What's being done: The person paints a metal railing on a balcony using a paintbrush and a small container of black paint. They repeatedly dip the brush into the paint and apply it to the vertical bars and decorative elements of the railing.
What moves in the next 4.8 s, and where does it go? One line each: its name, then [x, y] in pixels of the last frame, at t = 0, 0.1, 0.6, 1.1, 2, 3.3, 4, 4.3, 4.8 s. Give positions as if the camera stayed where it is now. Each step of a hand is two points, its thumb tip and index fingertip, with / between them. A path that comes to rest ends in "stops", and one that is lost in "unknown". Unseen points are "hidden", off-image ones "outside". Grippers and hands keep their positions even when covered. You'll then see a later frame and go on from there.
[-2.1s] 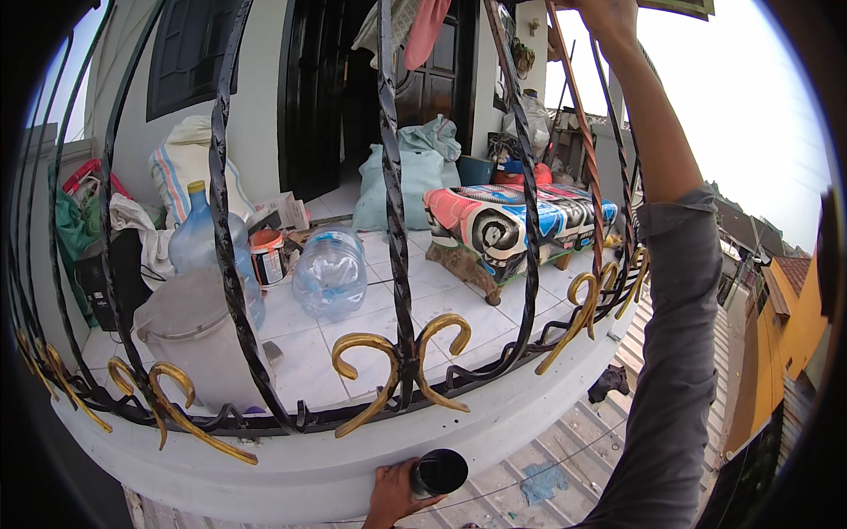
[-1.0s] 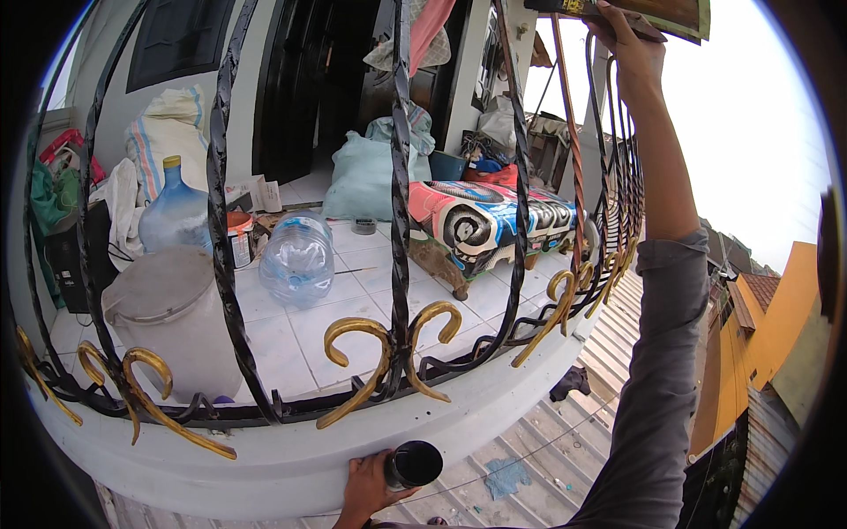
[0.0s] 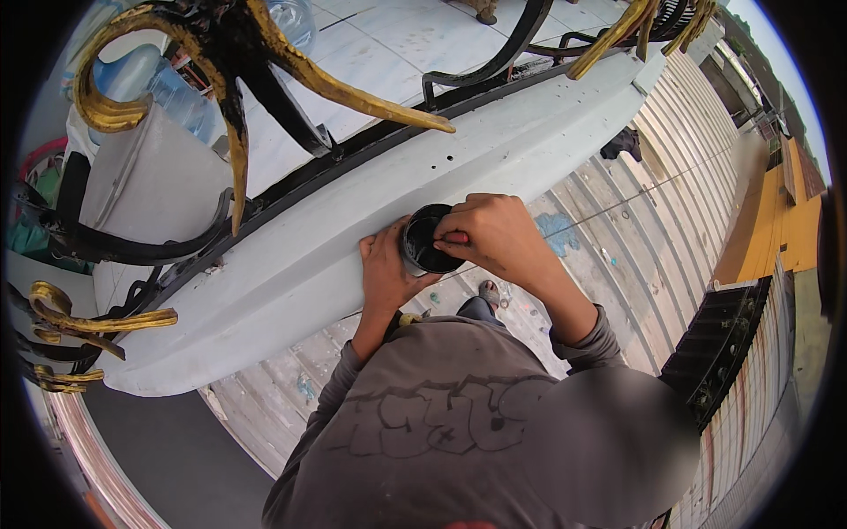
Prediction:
flat paintbrush with reddish handle: [447, 238] [443, 237] [490, 222] [503, 228] [506, 221] [459, 273] [469, 260] [471, 254] [473, 244]
right hand: [443, 248]/[449, 239] [440, 246]/[446, 239] [480, 230]/[486, 218] [510, 216]/[515, 222] [505, 215]/[514, 213] [462, 279]/[473, 278] [470, 274]/[479, 269] [473, 268]/[482, 263] [475, 258]/[482, 255]

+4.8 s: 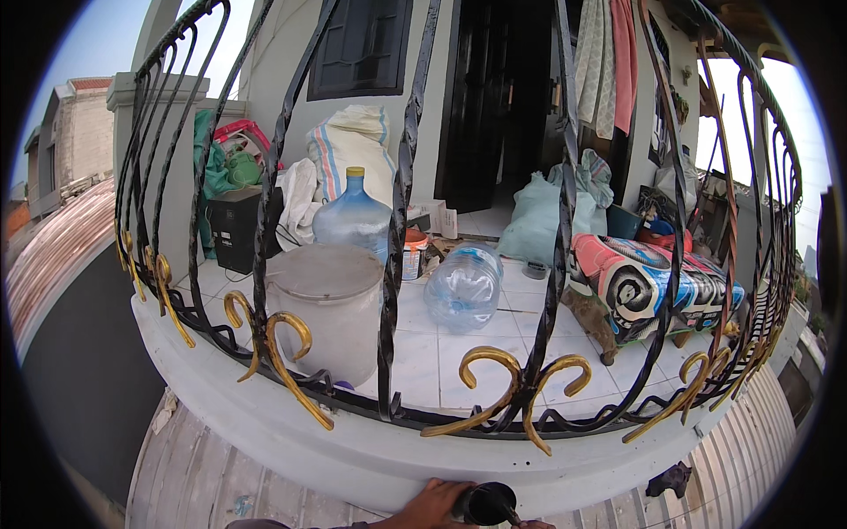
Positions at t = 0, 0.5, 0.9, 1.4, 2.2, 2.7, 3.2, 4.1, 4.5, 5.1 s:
small can of black paint: [484, 504] [491, 504] [495, 504] [497, 504] [499, 504] [498, 508] [470, 510] [446, 493] [454, 498] [458, 504]
flat paintbrush with reddish handle: [512, 516] [516, 517] [527, 515] [534, 517] [550, 518] [544, 519] outside stops
left hand: [473, 525]/[472, 483] [480, 524]/[477, 482] [482, 525]/[480, 481] [483, 526]/[481, 482] [486, 527]/[482, 482] outside/[483, 483] outside/[468, 486] [446, 521]/[446, 480] [457, 522]/[455, 495] [459, 525]/[463, 489]
right hand: [506, 526]/[514, 525] [519, 527]/[525, 527] [531, 526]/[536, 525] outside/[543, 528] [550, 523]/[554, 524] [544, 527]/[553, 528] outside [502, 521]/[514, 519] [502, 523]/[515, 522] outside/[517, 527]

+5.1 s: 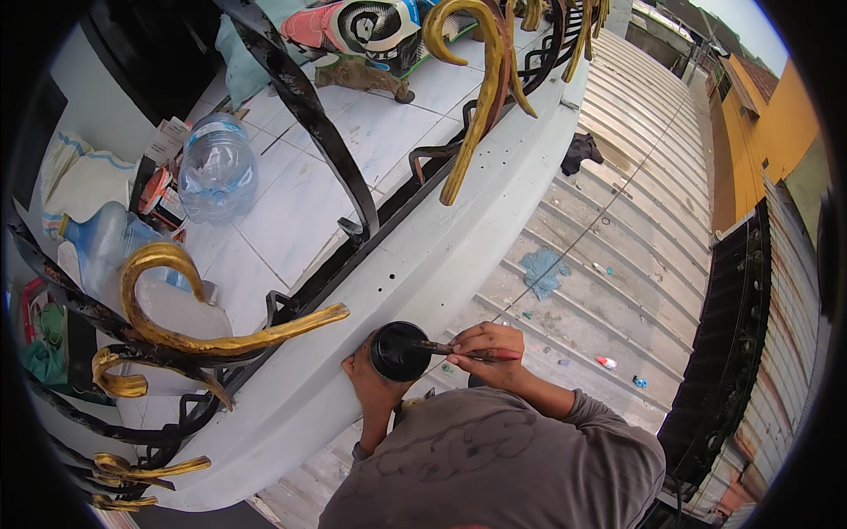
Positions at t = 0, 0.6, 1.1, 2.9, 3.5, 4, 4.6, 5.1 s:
small can of black paint: [398, 352] [398, 353] [411, 347] [435, 317] [429, 319] stops
flat paintbrush with reddish handle: [454, 349] [451, 349] [463, 344] [494, 285] [487, 290] [492, 290] [483, 292] [480, 300]
left hand: [421, 366]/[386, 337] [421, 366]/[388, 340] [428, 367]/[383, 329] [450, 348]/[397, 314] stops
right hand: [446, 360]/[454, 351] [448, 364]/[456, 352] [461, 348]/[472, 340] [501, 290]/[509, 279] [492, 289]/[501, 279] [501, 289]/[508, 279] [489, 296]/[494, 288] [480, 307]/[490, 297]

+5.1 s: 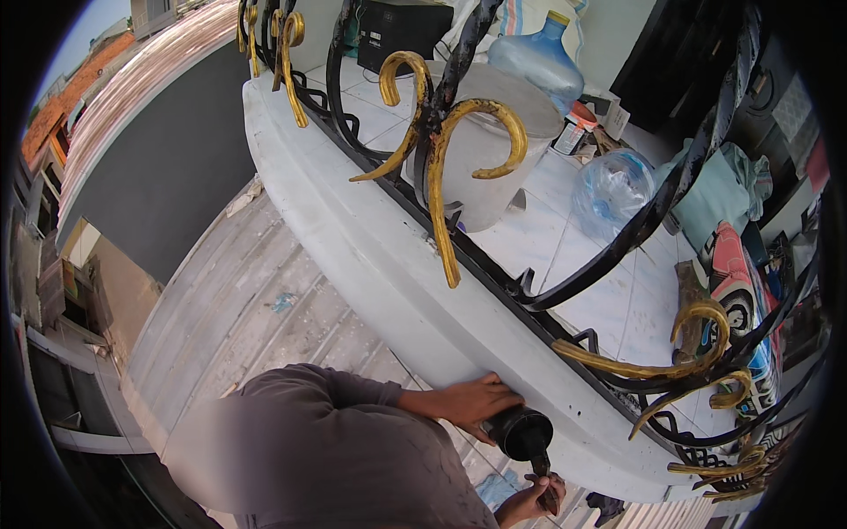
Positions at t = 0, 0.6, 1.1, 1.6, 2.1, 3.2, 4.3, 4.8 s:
small can of black paint: [520, 431] [520, 432] [501, 418] hidden hidden [499, 416] stops
flat paintbrush with reddish handle: [543, 472] [546, 474] [625, 519] hidden hidden hidden hidden hidden
left hand: [491, 446]/[521, 400] [492, 445]/[521, 398] [478, 435]/[510, 388] unknown
right hand: [542, 475]/[541, 477] [545, 477]/[543, 479] [634, 528]/[633, 528] unknown

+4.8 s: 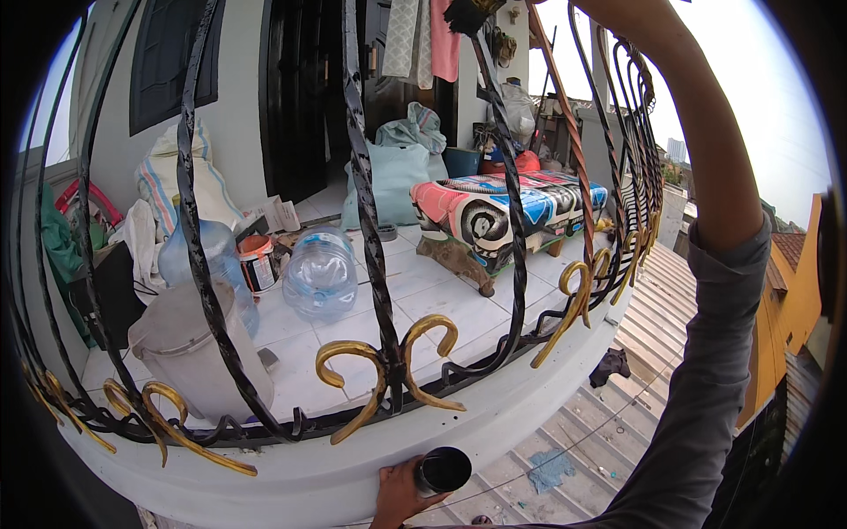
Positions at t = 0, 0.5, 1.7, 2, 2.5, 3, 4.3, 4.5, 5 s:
flat paintbrush with reddish handle: [476, 9] [446, 8] [451, 33] [472, 42] [465, 14] outside outside outside hidden
right hand: outside [490, 21]/[495, 11] outside outside outside outside outside outside outside

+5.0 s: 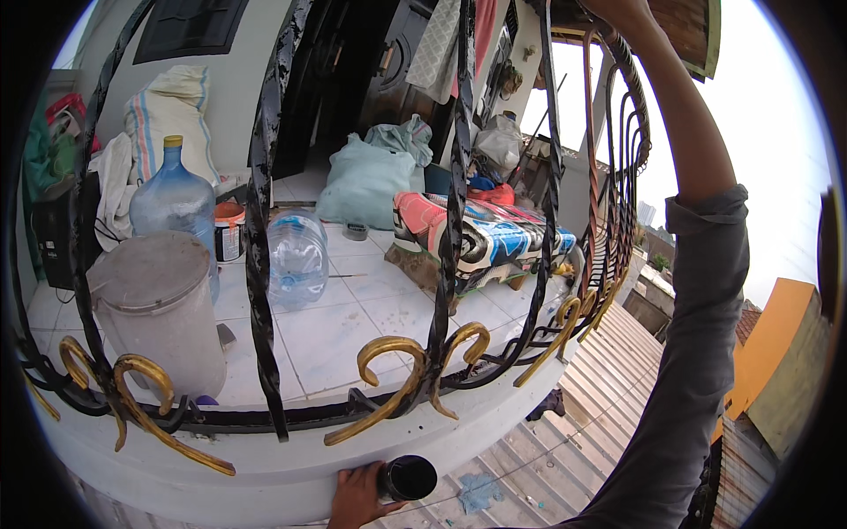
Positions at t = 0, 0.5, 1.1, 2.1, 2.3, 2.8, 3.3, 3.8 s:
left hand: [404, 501]/[378, 463] [406, 501]/[377, 464] [405, 500]/[377, 463] [392, 488]/[378, 462] stops

